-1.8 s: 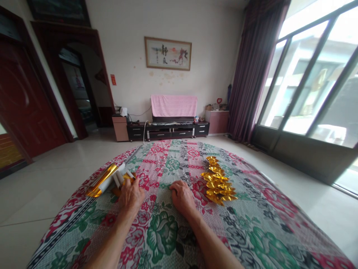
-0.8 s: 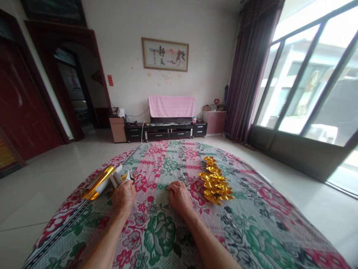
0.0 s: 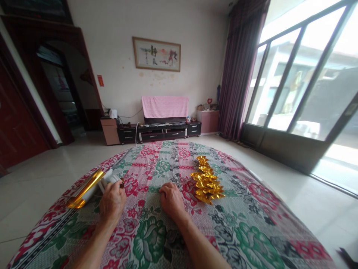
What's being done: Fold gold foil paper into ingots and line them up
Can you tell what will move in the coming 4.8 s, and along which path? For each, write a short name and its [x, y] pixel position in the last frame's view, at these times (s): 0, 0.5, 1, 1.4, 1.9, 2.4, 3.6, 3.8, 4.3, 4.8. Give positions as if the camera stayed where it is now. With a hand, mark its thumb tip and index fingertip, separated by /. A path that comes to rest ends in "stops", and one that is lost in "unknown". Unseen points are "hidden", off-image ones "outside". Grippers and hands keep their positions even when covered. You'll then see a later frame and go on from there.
gold foil sheet with white back: [114, 180] [121, 173] [150, 186] [150, 184] [154, 179] [154, 179] [159, 178] stops
left hand: [119, 188]/[122, 181] [120, 185]/[124, 177] [143, 195]/[150, 192] [145, 194]/[148, 191] [152, 186]/[155, 184] [151, 186]/[154, 185] [156, 186]/[160, 183] stops
right hand: [164, 193]/[159, 193] [164, 193]/[159, 193] [164, 194]/[159, 193] [164, 193]/[159, 192] [165, 193]/[160, 190] [164, 195]/[160, 192] [165, 194]/[165, 178] [166, 194]/[164, 180] [165, 191]/[163, 182] [166, 192]/[165, 179]

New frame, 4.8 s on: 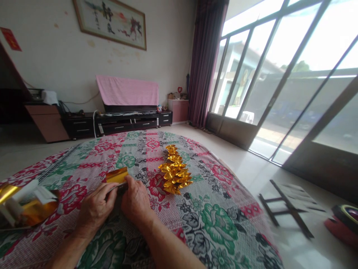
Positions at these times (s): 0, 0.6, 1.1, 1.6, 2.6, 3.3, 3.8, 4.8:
gold foil sheet with white back: [117, 177] [120, 176] [118, 180] [119, 179] [128, 180] [130, 180] [127, 181] [113, 188]
left hand: [116, 188]/[118, 184] [112, 185]/[115, 181] [115, 186]/[112, 176] [115, 186]/[112, 183] [115, 194]/[120, 194] [116, 192]/[126, 180] [120, 189]/[118, 171] [106, 182]/[114, 174]
right hand: [128, 193]/[126, 178] [129, 193]/[126, 180] [128, 186]/[125, 189] [129, 186]/[125, 188] [137, 175]/[139, 167] [141, 171]/[136, 170] [142, 171]/[137, 176] [122, 182]/[118, 182]

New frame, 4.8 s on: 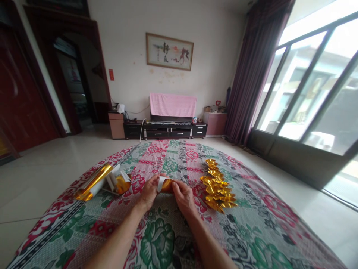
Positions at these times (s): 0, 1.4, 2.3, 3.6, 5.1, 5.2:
gold foil sheet with white back: [166, 185] [169, 186] [171, 186] [170, 186] [170, 193] [170, 193]
left hand: [162, 179]/[165, 174] [167, 181]/[168, 181] [167, 181]/[168, 181] [165, 180]/[166, 180] [163, 185]/[164, 189] [163, 185]/[165, 189]
right hand: [173, 183]/[169, 182] [177, 182]/[180, 175] [178, 182]/[175, 180] [178, 181]/[175, 180] [178, 187]/[175, 191] [178, 188]/[176, 188]

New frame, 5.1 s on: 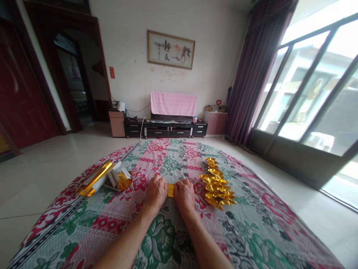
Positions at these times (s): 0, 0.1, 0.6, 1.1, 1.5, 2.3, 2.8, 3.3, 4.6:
left hand: [164, 182]/[164, 187] [164, 182]/[165, 186] [166, 183]/[167, 185] [166, 185]/[168, 186] [166, 190]/[168, 187] [160, 193]/[167, 186] [158, 193]/[166, 185] [160, 191]/[168, 186] [161, 196]/[168, 192]
right hand: [178, 185]/[175, 188] [178, 185]/[176, 185] [177, 184]/[174, 187] [174, 191]/[175, 189] [174, 193]/[175, 189] [177, 196]/[174, 189] [179, 194]/[173, 188] [178, 193]/[173, 188] [180, 197]/[174, 188]

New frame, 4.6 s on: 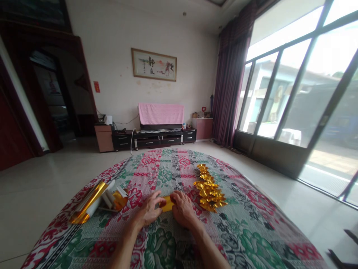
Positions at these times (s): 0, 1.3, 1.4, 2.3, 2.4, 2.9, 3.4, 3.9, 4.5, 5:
left hand: [158, 210]/[165, 204] [160, 204]/[161, 207] [160, 204]/[161, 208] [159, 201]/[160, 206] [159, 201]/[160, 205] [159, 202]/[158, 207] [159, 202]/[157, 208] stops
right hand: [177, 207]/[171, 199] [173, 202]/[171, 203] stops

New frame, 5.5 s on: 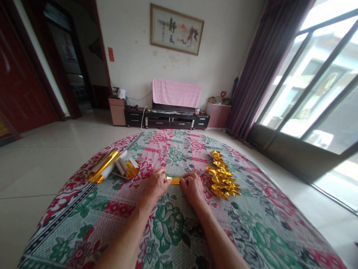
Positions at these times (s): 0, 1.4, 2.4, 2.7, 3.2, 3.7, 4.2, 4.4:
gold foil sheet with white back: [175, 181] [175, 180] [174, 174] [175, 173] [178, 174] [177, 177] stops
left hand: [169, 179]/[167, 186] [171, 180]/[169, 178] [168, 175]/[170, 170] [170, 174]/[173, 170] [173, 172]/[172, 164] [173, 174]/[174, 166] [173, 175]/[174, 167] [171, 176]/[174, 169]
right hand: [182, 179]/[182, 186] [183, 179]/[182, 179] [186, 176]/[184, 174] [182, 174]/[183, 168] [185, 174]/[185, 170] [183, 175]/[181, 173] [182, 176]/[180, 175] [182, 177]/[178, 177]

